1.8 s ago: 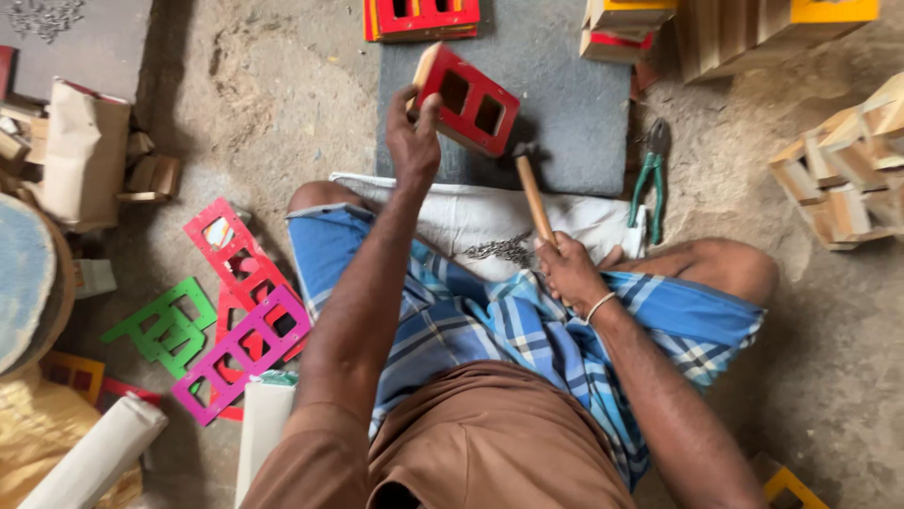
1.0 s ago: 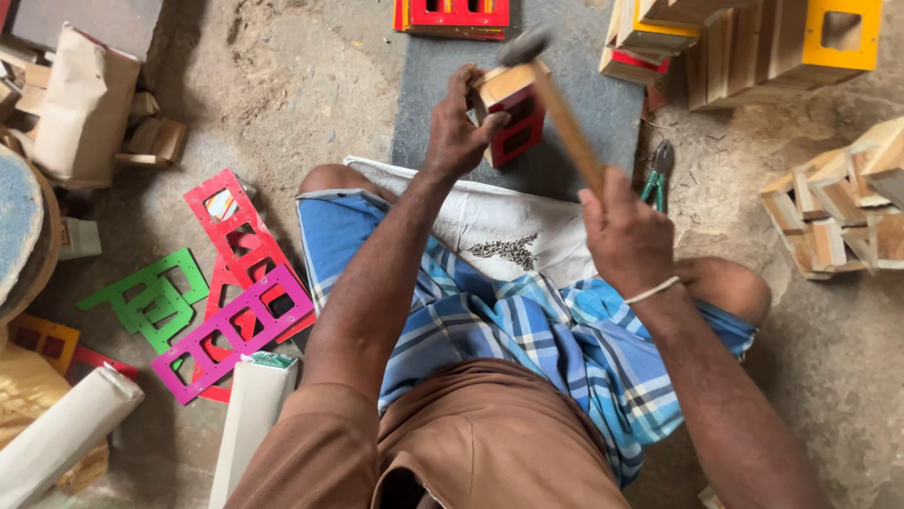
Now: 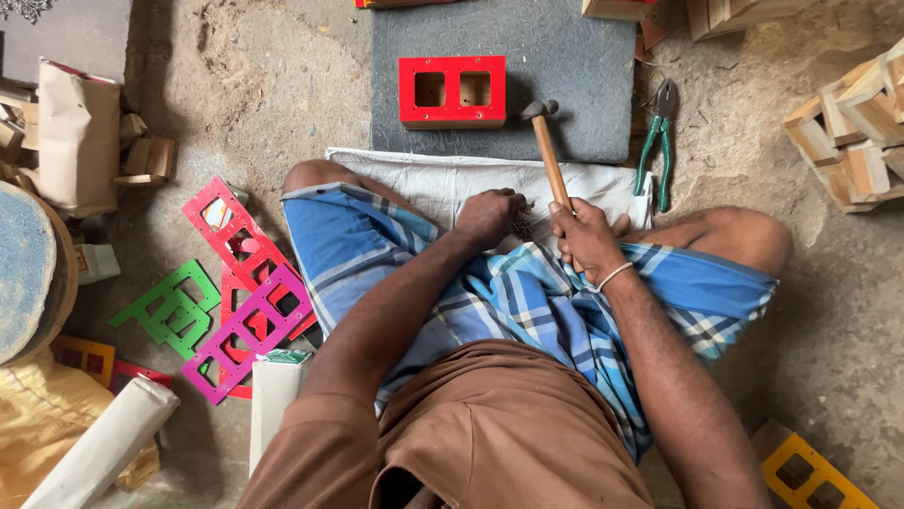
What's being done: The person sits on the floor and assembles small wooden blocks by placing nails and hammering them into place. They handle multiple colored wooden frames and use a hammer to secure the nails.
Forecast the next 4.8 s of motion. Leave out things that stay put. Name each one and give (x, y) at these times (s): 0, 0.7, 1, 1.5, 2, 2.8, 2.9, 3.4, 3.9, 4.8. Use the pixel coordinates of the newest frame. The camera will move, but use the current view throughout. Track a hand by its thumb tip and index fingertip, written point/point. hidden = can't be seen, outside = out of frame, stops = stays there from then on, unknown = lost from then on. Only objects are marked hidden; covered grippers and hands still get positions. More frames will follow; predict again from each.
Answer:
wooden-handled hammer: (552, 167) (554, 165) (553, 160) (525, 144) (547, 121) (597, 149) (595, 159) (579, 157) (546, 148) (669, 164)
left hand: (515, 215)/(520, 208) (463, 101)/(461, 83) (481, 117)/(471, 89) (480, 116)/(462, 79) (441, 113)/(453, 58) (531, 226)/(531, 210) (525, 222)/(527, 212) (510, 189)/(515, 177) (413, 108)/(405, 84) (409, 100)/(382, 70)
right hand: (550, 206)/(550, 217) (549, 195)/(546, 205) (554, 193)/(544, 200) (545, 203)/(561, 201) (567, 192)/(583, 189) (579, 209)/(583, 227) (576, 215)/(580, 228) (565, 210)/(571, 222) (543, 209)/(550, 224) (565, 208)/(579, 192)

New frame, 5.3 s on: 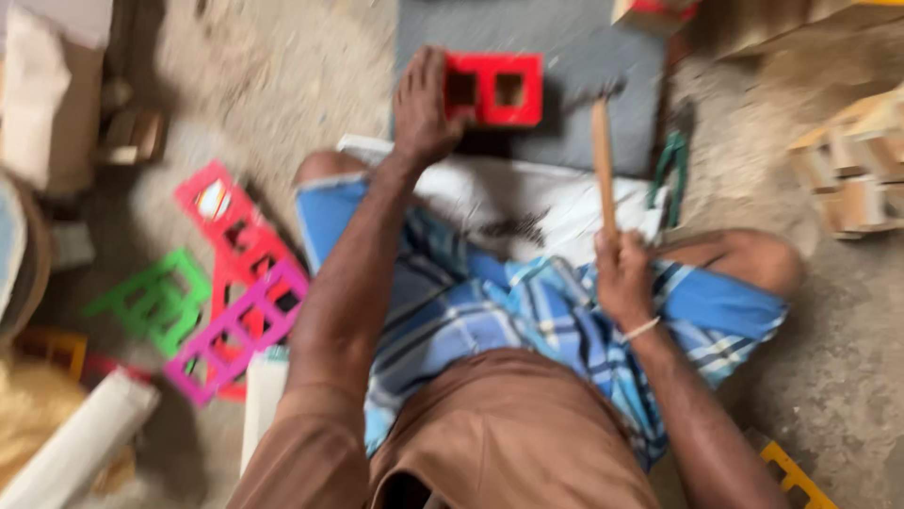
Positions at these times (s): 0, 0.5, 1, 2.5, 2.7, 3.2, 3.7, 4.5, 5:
wooden-handled hammer: (603, 163) (630, 240) (630, 240) (613, 120) (568, 128) (611, 224) (592, 181) stops
wooden box with red two-window face: (487, 91) (685, 156) outside outside outside outside hidden hidden hidden
open wooden box: hidden hidden hidden (487, 112) (490, 116) (488, 115) (488, 115) (475, 103) (469, 95)
red two-window plate: outside outside outside hidden hidden outside (473, 117) (474, 101) (469, 91)
left hand: (463, 114)/(436, 54) (613, 259)/(610, 179) (501, 249)/(491, 219) (512, 179)/(487, 91) (512, 185)/(487, 97) (439, 15)/(443, 3) (447, 166)/(450, 140) (440, 136)/(433, 110) (475, 167)/(466, 130)
right hand: (597, 233)/(602, 252) (744, 193)/(778, 159) outside (595, 172)/(612, 148) (567, 169)/(581, 142) (596, 230)/(598, 219) (531, 189)/(550, 140) (519, 136)/(519, 121) (489, 229)/(489, 226)

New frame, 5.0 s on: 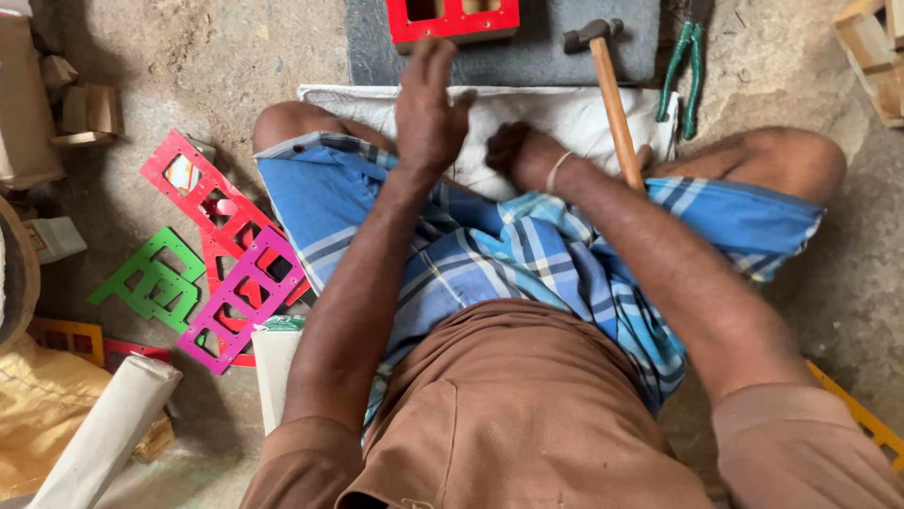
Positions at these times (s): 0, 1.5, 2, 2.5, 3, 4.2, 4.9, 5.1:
wooden-handled hammer: (613, 106) (589, 69) (588, 50) (611, 37) (626, 83) (516, 78) (570, 23) (547, 21)
left hand: (468, 100)/(450, 57) (494, 30)/outside (488, 34)/outside (463, 31)/outside (533, 164)/(539, 149) (436, 40)/outside (397, 16)/outside (396, 10)/outside
right hand: (495, 168)/(494, 165) (590, 129)/(575, 143) (601, 142)/(608, 137) (606, 136)/(625, 131) (599, 167)/(605, 184) (531, 157)/(541, 157) (542, 134)/(561, 124) (548, 117)/(568, 110)

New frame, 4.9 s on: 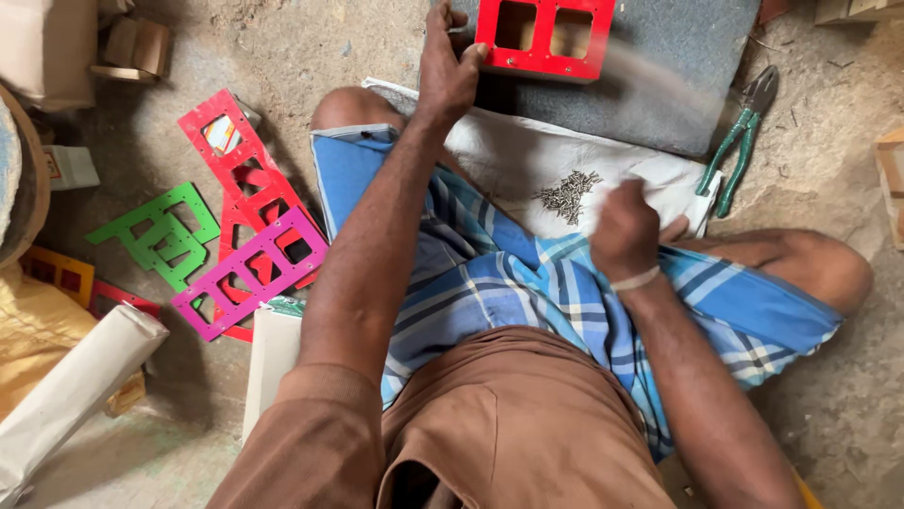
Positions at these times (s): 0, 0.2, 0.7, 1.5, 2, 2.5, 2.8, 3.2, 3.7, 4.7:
wooden-handled hammer: (657, 92) (631, 85) (673, 168) (619, 170) (622, 163) (623, 147) (605, 126) (852, 296) (667, 144) (621, 140)
open wooden box: (542, 37) (542, 37) (529, 52) (523, 43) stops
red two-window plate: (542, 33) (542, 33) (520, 46) hidden hidden hidden hidden hidden hidden hidden
left hand: (479, 44)/(453, 3) (480, 40)/outside (562, 54)/(504, 27) (560, 197)/(570, 182) (540, 68)/(542, 38) (550, 74)/(546, 39) (549, 73)/(546, 36) (523, 72)/(537, 7) (565, 122)/(584, 91) (478, 60)/(476, 26)
right hand: (611, 185)/(627, 178) (614, 169)/(633, 167) (646, 225)/(641, 245) (608, 222)/(608, 236) (615, 201)/(594, 209) (614, 197)/(601, 214) (605, 193)/(620, 198) (718, 243)/(713, 234) (644, 215)/(645, 224) (617, 207)/(614, 226)

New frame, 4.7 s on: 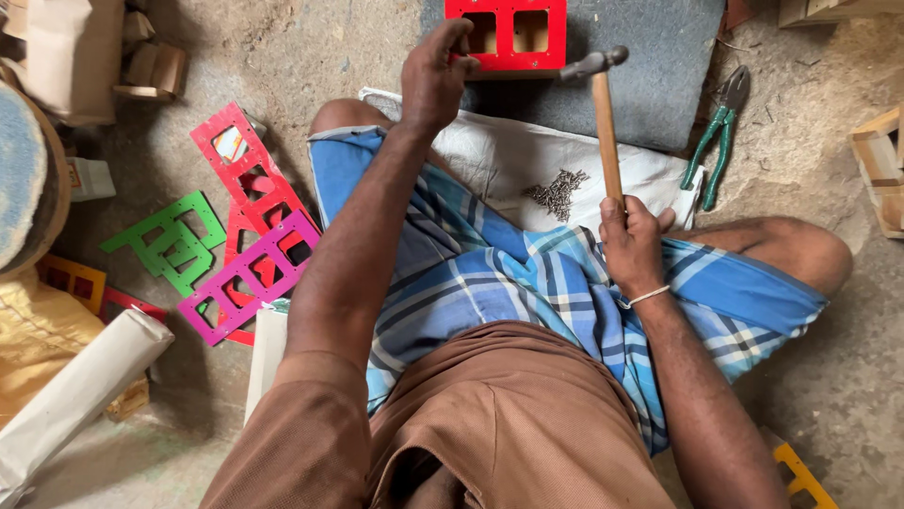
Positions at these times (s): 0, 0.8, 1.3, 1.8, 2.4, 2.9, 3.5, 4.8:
wooden-handled hammer: (606, 134) (567, 121) (630, 136) (627, 157) (674, 178) stops
left hand: (469, 63)/(466, 30) (465, 53)/(447, 18) (562, 211)/(580, 189) (555, 205)/(566, 182) (548, 197)/(556, 188) (551, 211)/(554, 195) (721, 189)/(702, 136) (327, 59)/(281, 31)
right hand: (605, 200)/(604, 220) (577, 199)/(589, 202) (619, 200)/(616, 219) (616, 211)/(603, 220) outside outside (881, 298)/(858, 264) outside

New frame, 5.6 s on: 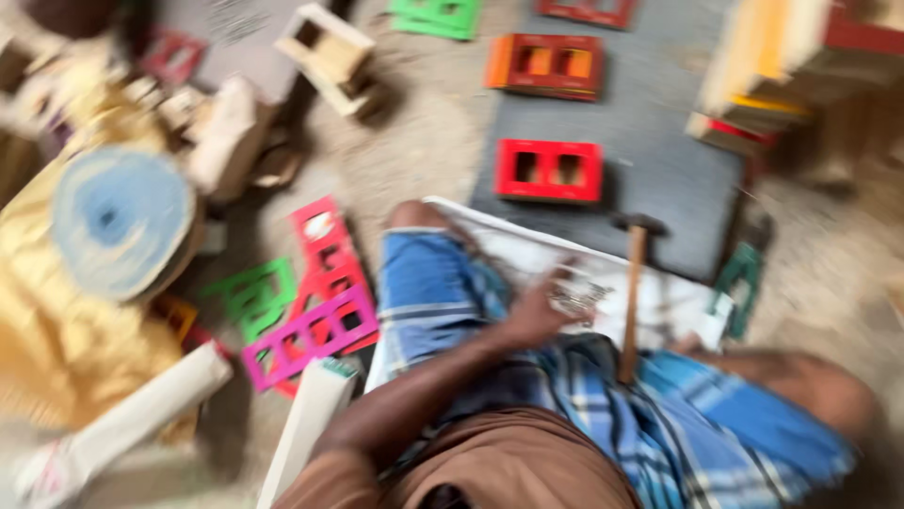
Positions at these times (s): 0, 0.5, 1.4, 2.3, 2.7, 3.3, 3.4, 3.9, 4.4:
wooden-handled hammer: (633, 290) (633, 290) (605, 258) (607, 247) (607, 252) (557, 210) (544, 200) (695, 297) (603, 260)
open wooden box: (548, 174) (548, 174) (548, 174) (548, 174) (548, 174) (548, 174) (548, 174) (548, 174) (504, 161)
open wooden box: (616, 147) (398, 96) hidden (280, 8) stops
left hand: (583, 317)/(567, 261) (415, 128)/(416, 130) (550, 292)/(562, 288) (542, 264)/(559, 257) (512, 197)/(526, 188) (497, 178)/(496, 147) (497, 176)/(493, 145) (480, 156)/(455, 123) (495, 200)/(509, 137)
right hand: outside/(890, 257) (571, 273)/(584, 242) (589, 288)/(598, 278) (585, 271)/(591, 271) (600, 279)/(591, 275) (553, 262)/(562, 263) (547, 258)/(563, 249) (616, 260)/(610, 260) (599, 307)/(604, 326)

